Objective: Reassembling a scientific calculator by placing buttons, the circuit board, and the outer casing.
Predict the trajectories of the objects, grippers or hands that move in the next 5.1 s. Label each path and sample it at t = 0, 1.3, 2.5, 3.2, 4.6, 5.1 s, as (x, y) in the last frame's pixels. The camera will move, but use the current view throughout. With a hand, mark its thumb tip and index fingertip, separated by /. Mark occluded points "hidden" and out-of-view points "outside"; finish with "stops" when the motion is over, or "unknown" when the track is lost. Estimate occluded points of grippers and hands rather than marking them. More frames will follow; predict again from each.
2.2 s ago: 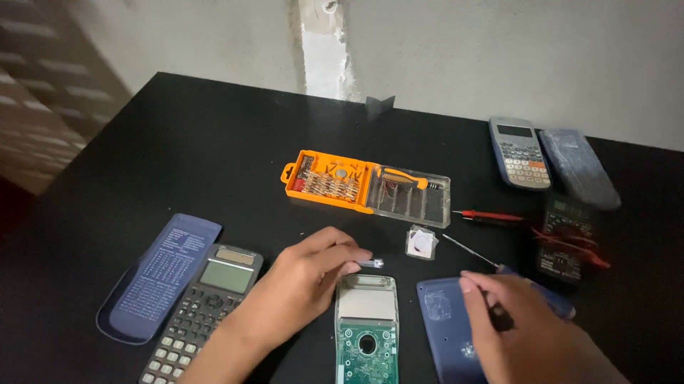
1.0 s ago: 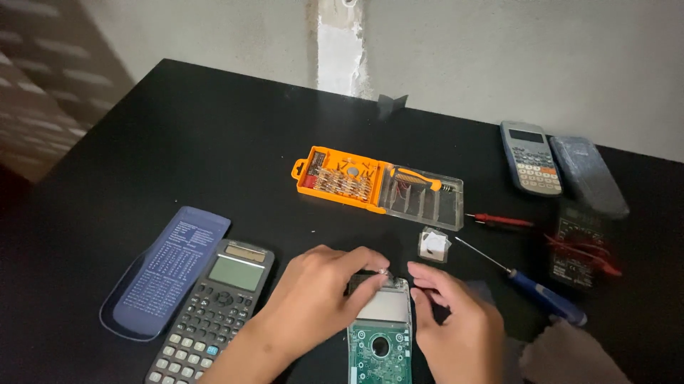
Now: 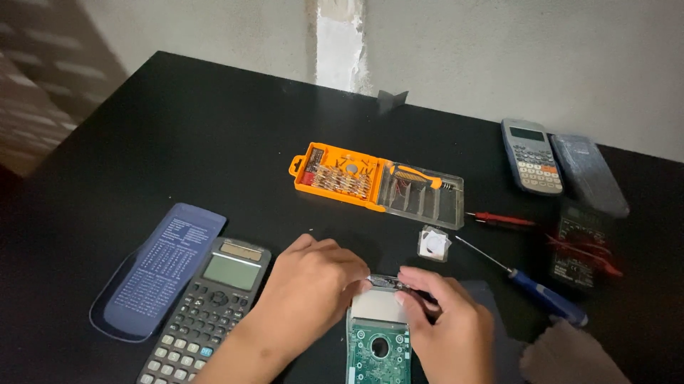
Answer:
blue calculator back casing: (483, 315) (483, 315) (483, 315) (483, 315) (487, 380) (428, 382)
open calculator body with green circuit board: (379, 339) (374, 347) (380, 343) (380, 355) (382, 345) (381, 349)
left hand: (361, 283)/(362, 286) (347, 291)/(350, 297) (374, 382)/(375, 266) outside outside outside
right hand: (404, 296)/(401, 271) (400, 298)/(404, 284) (390, 305)/(407, 278) (385, 313)/(401, 278) (436, 356)/(479, 283) (401, 339)/(449, 275)

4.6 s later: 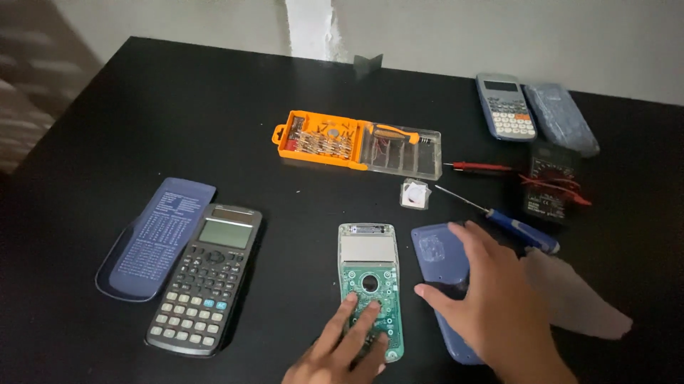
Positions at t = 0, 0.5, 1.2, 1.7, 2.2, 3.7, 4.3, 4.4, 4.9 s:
blue calculator back casing: (451, 286) (416, 284) (387, 284) (387, 285) (387, 286) (389, 298) (378, 293) (377, 291) (379, 286)
open calculator body with green circuit board: (370, 289) (369, 291) (346, 283) hidden hidden hidden hidden hidden hidden
left hand: (384, 362)/(388, 344) (384, 364)/(380, 350) (391, 358)/(355, 290) (383, 358)/(360, 308) (380, 363)/(371, 323) (367, 339)/(369, 325) (364, 318)/(353, 299) (360, 316)/(348, 294) (352, 339)/(342, 314)
right hand: (420, 293)/(457, 226) (385, 278)/(427, 219) (350, 275)/(394, 219) (353, 268)/(395, 220) (372, 266)/(390, 217) (401, 242)/(397, 222) (397, 241)/(396, 221) (393, 241)/(392, 220) (401, 235)/(403, 212)

